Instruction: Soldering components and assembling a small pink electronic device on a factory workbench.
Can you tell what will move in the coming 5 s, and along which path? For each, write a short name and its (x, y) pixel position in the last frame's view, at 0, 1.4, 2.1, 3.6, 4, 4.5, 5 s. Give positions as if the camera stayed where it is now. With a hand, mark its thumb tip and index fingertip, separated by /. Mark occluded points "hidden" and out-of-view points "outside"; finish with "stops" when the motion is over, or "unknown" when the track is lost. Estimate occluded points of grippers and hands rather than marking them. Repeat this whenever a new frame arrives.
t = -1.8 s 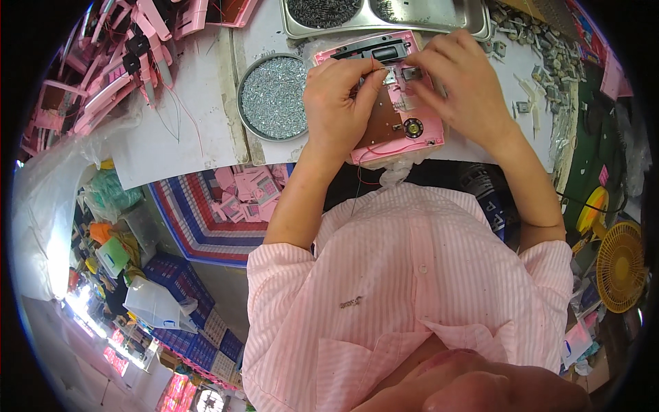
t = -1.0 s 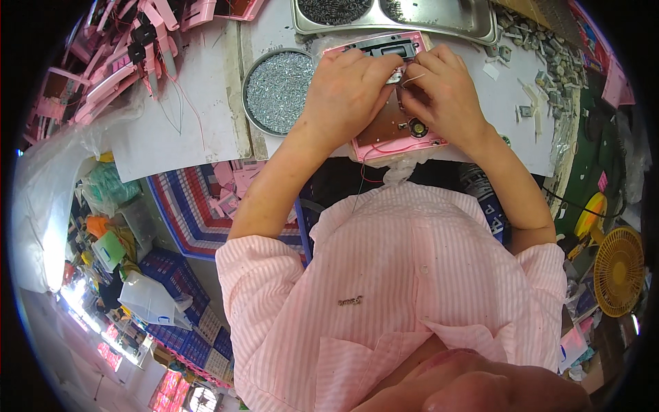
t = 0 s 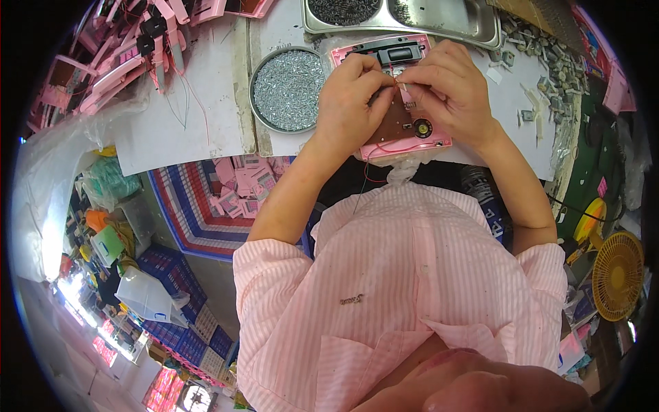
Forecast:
black soldering iron: hidden hidden hidden (528, 140) (494, 138) stops
left hand: (389, 92)/(389, 80) (368, 76)/(373, 67) (416, 101)/(416, 93) (420, 85)/(417, 80) (422, 82)/(418, 76) unknown
right hand: (407, 89)/(406, 76) (432, 116)/(434, 107) (434, 118)/(435, 104) (531, 147)/(537, 125) (480, 140)/(489, 123) stops

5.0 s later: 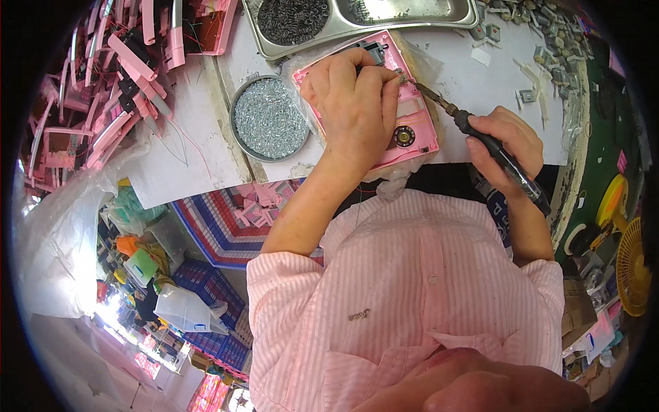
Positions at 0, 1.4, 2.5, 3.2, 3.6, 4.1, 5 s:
black soldering iron: (486, 138) (479, 124) (499, 125) (423, 72) (414, 68) (415, 87) (456, 85)
thin red wire: hidden hidden (340, 91) (369, 82) (367, 84) (364, 80) (360, 75)
left hand: (396, 83)/(389, 77) (396, 81)/(391, 74) (343, 107)/(324, 99) (370, 89)/(366, 86) (367, 91)/(364, 86) (361, 88)/(354, 87) (363, 85)/(350, 86)
right hand: (467, 137)/(473, 118) (459, 122)/(465, 101) (483, 121)/(490, 106) (391, 86)/(375, 39) (378, 83)/(360, 36) (385, 92)/(369, 56) (434, 98)/(427, 71)

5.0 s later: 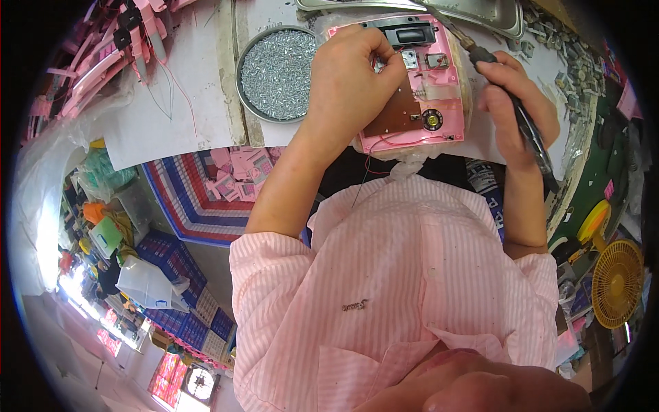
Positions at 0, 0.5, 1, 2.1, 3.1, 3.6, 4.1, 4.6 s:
black soldering iron: (502, 84) (490, 109) (484, 116) (491, 106) (518, 117) (540, 126) (473, 91) (525, 128)
thin red wire: (397, 50) (398, 49) (397, 48) (398, 51) (405, 56) (389, 60) stops
left hand: (399, 60)/(384, 58) (397, 58)/(384, 57) (398, 58)/(385, 57) (397, 58)/(384, 61) (390, 58)/(380, 60) (440, 105)/(442, 93) (431, 105)/(425, 97) (432, 109)/(432, 103)
right hand: (478, 90)/(480, 64) (474, 111)/(472, 87) (471, 111)/(461, 95) (473, 106)/(467, 84) (504, 118)/(506, 93) (527, 123)/(531, 101) (451, 100)/(458, 59) (504, 128)/(513, 105)

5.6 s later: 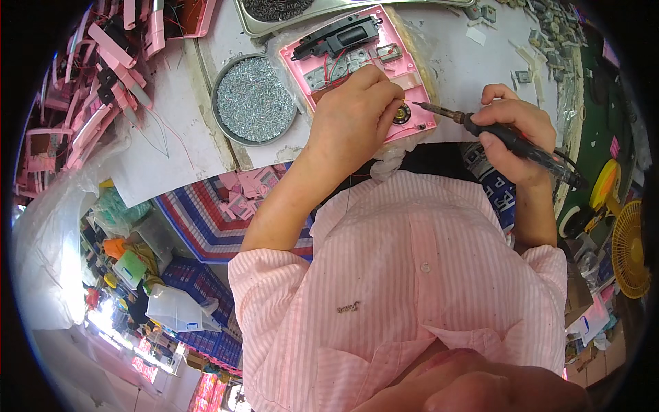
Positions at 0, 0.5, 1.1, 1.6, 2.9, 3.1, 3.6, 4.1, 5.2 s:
black soldering iron: (499, 133) (501, 136) (491, 137) (633, 169) hidden hidden hidden hidden hidden
left hand: (398, 103)/(399, 96) (388, 116)/(402, 100) (383, 123)/(402, 102) (379, 118)/(389, 109) (386, 75)/(400, 56) (366, 67)/(369, 52) (350, 79)/(348, 68) (361, 95)/(357, 64) (411, 182)/(359, 24)
right hand: (484, 137)/(480, 118) (489, 142)/(484, 122) (473, 142)/(468, 125) (632, 154)/(635, 148) (409, 123)/(409, 99) (423, 99)/(424, 82) (393, 57)/(406, 50) (394, 72)/(399, 66) unknown

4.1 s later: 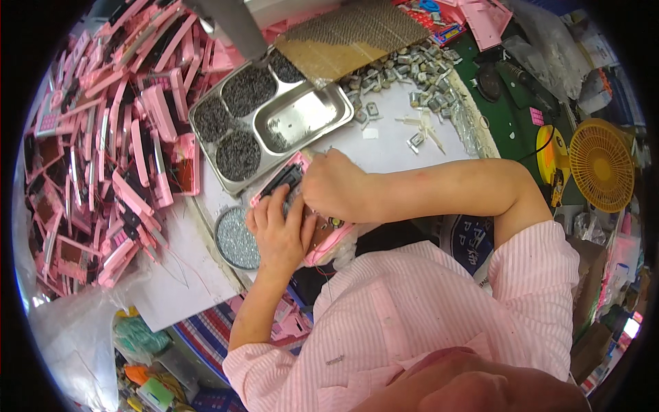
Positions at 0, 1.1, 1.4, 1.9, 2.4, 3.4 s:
pink plastic back cover: hidden (464, 43) (265, 189) (401, 124) (353, 163) (306, 207)
left hand: (312, 216)/(301, 196) (342, 261)/(278, 186) (273, 222)/(266, 182) (343, 223)/(318, 187) (323, 225)/(301, 189) (293, 238)/(277, 224)
right hand: (326, 192)/(329, 186) (507, 29)/(518, 17) (317, 187)/(291, 153) (427, 117)/(416, 94) (385, 144)/(375, 119) (339, 205)/(318, 184)

